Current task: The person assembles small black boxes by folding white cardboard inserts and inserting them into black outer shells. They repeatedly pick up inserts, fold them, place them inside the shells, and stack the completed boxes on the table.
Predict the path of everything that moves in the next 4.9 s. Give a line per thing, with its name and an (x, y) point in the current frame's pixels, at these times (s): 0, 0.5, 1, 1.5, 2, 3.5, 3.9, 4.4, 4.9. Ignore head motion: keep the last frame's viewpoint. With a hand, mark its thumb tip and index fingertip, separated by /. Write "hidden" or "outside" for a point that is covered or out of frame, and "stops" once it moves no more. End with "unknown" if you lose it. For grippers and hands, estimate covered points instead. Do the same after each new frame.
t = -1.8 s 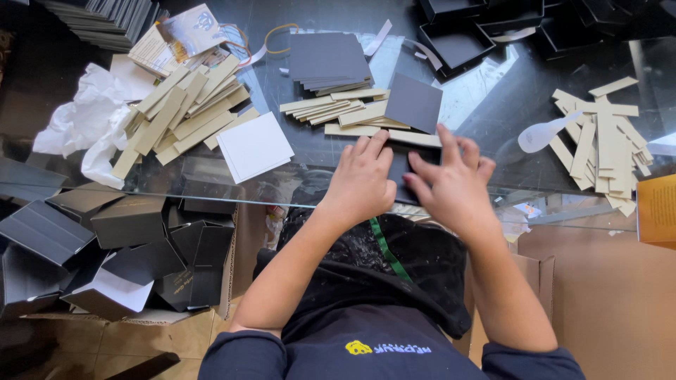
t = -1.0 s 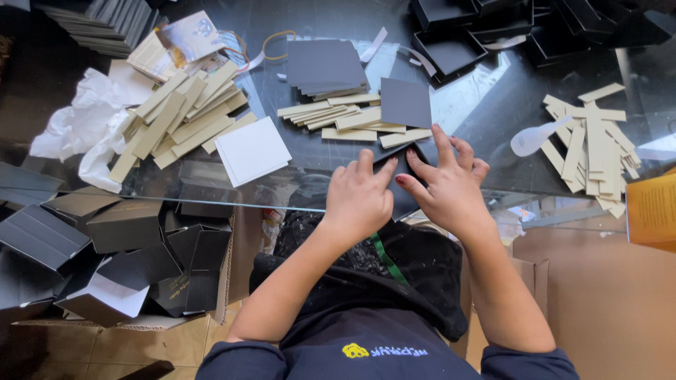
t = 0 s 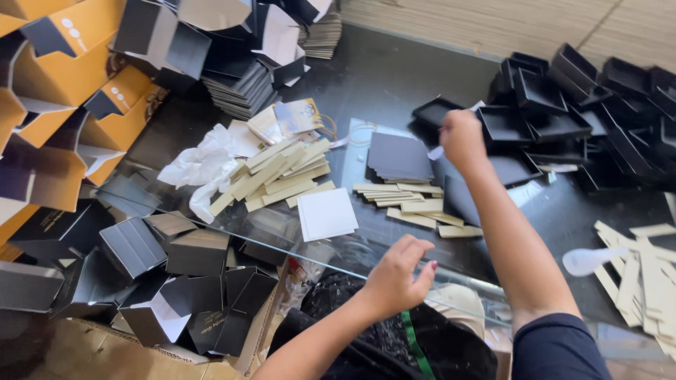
black box tray: (438, 116) (445, 54) (445, 54) (445, 54) (445, 54) hidden hidden hidden hidden
black box blank with white inside: hidden hidden (163, 35) (213, 72) (442, 263) (434, 290) (432, 287) (441, 289) (435, 287)
left hand: (431, 265)/(432, 248) (414, 248)/(418, 245) (192, 65)/(161, 42) (236, 97)/(239, 88) (417, 299)/(427, 275) (420, 251)/(427, 253) (418, 253)/(421, 244) (418, 266)/(419, 241) (419, 254)/(419, 246)
right hand: (448, 129)/(447, 129) (412, 169)/(411, 146) (406, 194)/(405, 177) (413, 188)/(407, 179) (456, 227)/(452, 229) (450, 253)/(441, 250) (442, 265)/(442, 249) (469, 263)/(463, 261) (451, 258)/(448, 240)

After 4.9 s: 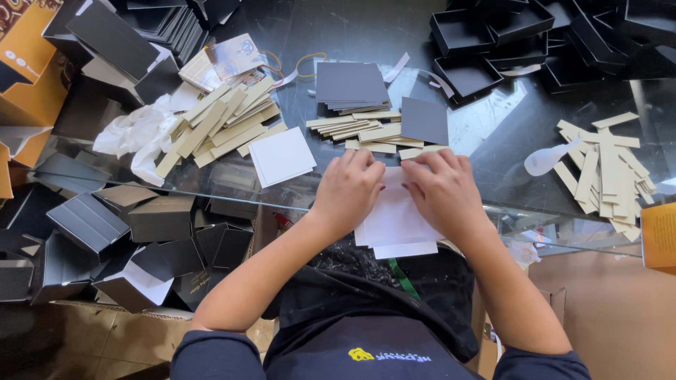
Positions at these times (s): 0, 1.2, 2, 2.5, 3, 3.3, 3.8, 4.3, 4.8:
black box blank with white inside: (396, 213) (400, 222) (428, 210) (428, 210) (420, 211) (416, 212) (424, 222) (421, 209) (417, 210)
white square cardboard insert: (282, 156) (282, 156) (279, 144) (291, 185) (322, 161) (339, 164) (439, 171) (423, 208) (416, 213)
left hand: (378, 184)/(376, 176) (383, 186)/(376, 188) (293, 162)/(297, 144) (283, 207)/(299, 191) (300, 177)/(310, 169) (320, 181)/(319, 185) (424, 225)/(411, 203) (386, 209)/(386, 186) (385, 210)/(386, 187)
right hand: (409, 183)/(404, 165) (411, 191)/(412, 192) (429, 180)/(426, 175) (427, 180)/(424, 174) (420, 187)/(414, 158) (410, 190)/(401, 178) (467, 165)/(461, 174) (443, 190)/(453, 176) (432, 194)/(439, 185)

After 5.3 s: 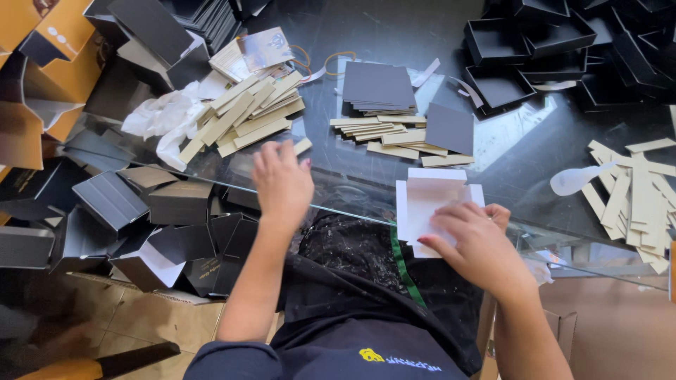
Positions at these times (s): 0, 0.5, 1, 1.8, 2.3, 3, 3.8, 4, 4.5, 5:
black box blank with white inside: (437, 211) (441, 212) (441, 212) (431, 209) (426, 202) (440, 211) (430, 203) (431, 204) (412, 210) (392, 199)
white square cardboard insert: (434, 216) (438, 217) (438, 217) (431, 212) (425, 209) (437, 216) (428, 208) (430, 207) (412, 214) (389, 204)
beige cardboard strip: hidden hidden (612, 209) (430, 234) hidden hidden hidden hidden hidden hidden
beige cardboard strip: hidden hidden hidden hidden hidden (666, 189) (477, 172) (434, 168) (427, 180) (411, 187)
left hand: (305, 164)/(291, 146) (294, 158)/(300, 157) (339, 166)/(338, 155) (403, 245)/(420, 229) (403, 242)/(419, 235) (381, 240)/(396, 246) (393, 228)/(402, 232) (395, 233)/(406, 233) (403, 254)/(391, 233) (383, 250)/(367, 224)
right hand: (422, 239)/(429, 227) (539, 198)/(537, 193) (606, 215)/(615, 223) (460, 237)/(459, 239) (446, 244)/(444, 237) outside/(672, 200) (454, 183)/(449, 182) (455, 183)/(451, 172) (429, 189)/(439, 175) (420, 145)/(416, 135)

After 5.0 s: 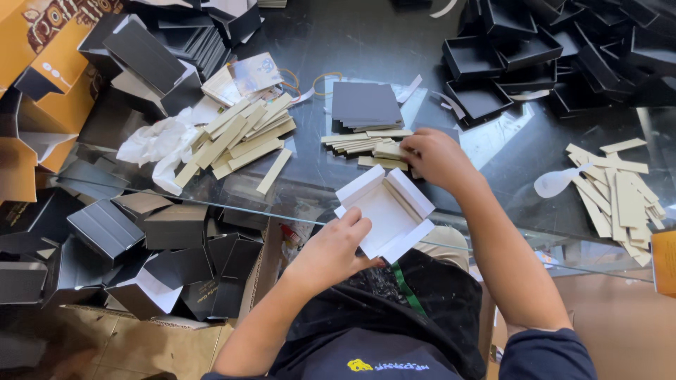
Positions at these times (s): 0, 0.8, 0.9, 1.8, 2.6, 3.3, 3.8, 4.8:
black box blank with white inside: (384, 212) (403, 209) (402, 208) (402, 205) (415, 184) (427, 198) (418, 195) (347, 177)
white square cardboard insert: (382, 217) (402, 210) (401, 210) (402, 212) (412, 181) hidden hidden (345, 180)
beige cardboard strip: (402, 199) (424, 193) (424, 193) (429, 194) (438, 173) hidden hidden hidden
beige cardboard strip: (393, 151) (401, 221) (400, 227) hidden (401, 203) hidden hidden hidden
left hand: (379, 263)/(363, 238) (383, 250)/(390, 215) (382, 251)/(387, 219) (377, 242)/(396, 230) (387, 209)/(376, 163) (392, 212)/(386, 194) (388, 204)/(387, 187) (374, 225)/(372, 209)
right hand: (407, 159)/(403, 149) (428, 222)/(425, 225) (423, 225)/(421, 230) (425, 244)/(424, 236) (407, 226)/(413, 201) (440, 207)/(488, 172) (421, 207)/(448, 163) (426, 145)/(423, 145)

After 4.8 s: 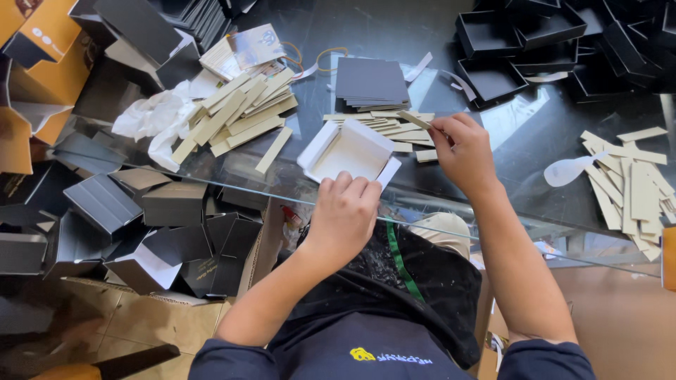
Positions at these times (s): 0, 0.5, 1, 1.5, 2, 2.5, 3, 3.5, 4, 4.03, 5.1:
black box blank with white inside: (349, 158) (342, 151) (335, 171) (392, 199) (407, 207) (406, 199) (403, 195) (401, 194) (399, 188) (400, 187) (424, 174)
white square cardboard insert: (346, 161) (339, 156) (335, 175) (390, 207) (403, 211) (406, 205) (401, 193) (397, 193) (396, 189) (397, 188) hidden
beige cardboard strip: (419, 122) (412, 138) (401, 176) (386, 182) (413, 175) (413, 177) (396, 215) (390, 219) hidden hidden hidden
left hand: (374, 208)/(373, 192) (366, 216)/(351, 177) (332, 236)/(333, 192) (365, 257)/(380, 215) (367, 259)/(381, 209) (374, 246)/(381, 218) (372, 230)/(385, 199) (368, 228)/(385, 213) (368, 223)/(382, 217) (369, 223)/(384, 213) (379, 194)/(381, 169)
right hand: (432, 127)/(429, 127) (424, 148)/(422, 147) (418, 177)/(410, 177) (404, 183)/(392, 184) (425, 178)/(416, 177) (422, 184)/(418, 185) (423, 215)/(421, 219) (406, 218)/(416, 220) (425, 234)/(421, 220) (424, 230)/(422, 219) (386, 227)/(393, 192)

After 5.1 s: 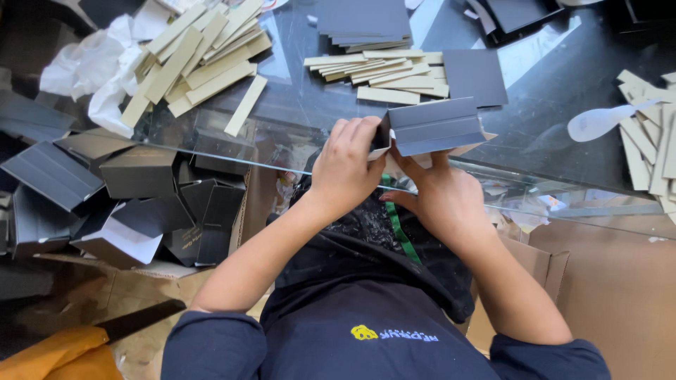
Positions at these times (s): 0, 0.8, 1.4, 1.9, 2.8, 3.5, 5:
black box blank with white inside: (431, 131) (428, 143) (432, 133) (422, 133) (407, 122) (403, 115) (397, 124)
left hand: (377, 156)/(379, 127) (377, 150)/(382, 130) (378, 156)/(376, 131) (377, 146)/(379, 127) (376, 167)/(374, 161) (378, 150)/(387, 138) (402, 196)/(397, 175)
right hand: (384, 195)/(393, 154) (439, 150)/(451, 116) (417, 163)/(436, 177) (429, 152)/(483, 91) (437, 153)/(432, 157) (427, 146)/(426, 130) (416, 191)/(409, 174)

